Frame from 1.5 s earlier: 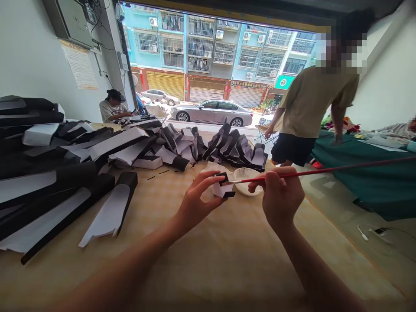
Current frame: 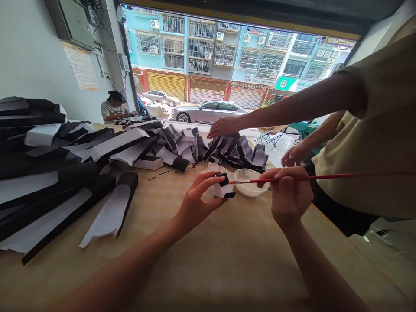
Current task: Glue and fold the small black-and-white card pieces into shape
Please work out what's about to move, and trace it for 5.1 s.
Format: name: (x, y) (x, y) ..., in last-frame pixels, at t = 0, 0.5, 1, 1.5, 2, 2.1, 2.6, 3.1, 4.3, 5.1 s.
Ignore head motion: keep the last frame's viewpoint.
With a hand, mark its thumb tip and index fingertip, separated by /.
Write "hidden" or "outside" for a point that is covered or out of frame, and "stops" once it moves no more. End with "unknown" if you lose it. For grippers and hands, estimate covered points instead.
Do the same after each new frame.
thin red glue brush: (318, 177) (319, 176) (319, 174) (314, 171) (277, 177) (275, 183) (263, 176) stops
right hand: (282, 176)/(275, 179) (280, 174)/(275, 179) (282, 169)/(280, 176) (268, 168)/(269, 176) (269, 177)/(278, 185) (265, 186)/(278, 193) (256, 175)/(254, 174) (229, 189)/(232, 192) (228, 189)/(237, 183) (226, 188)/(234, 182)

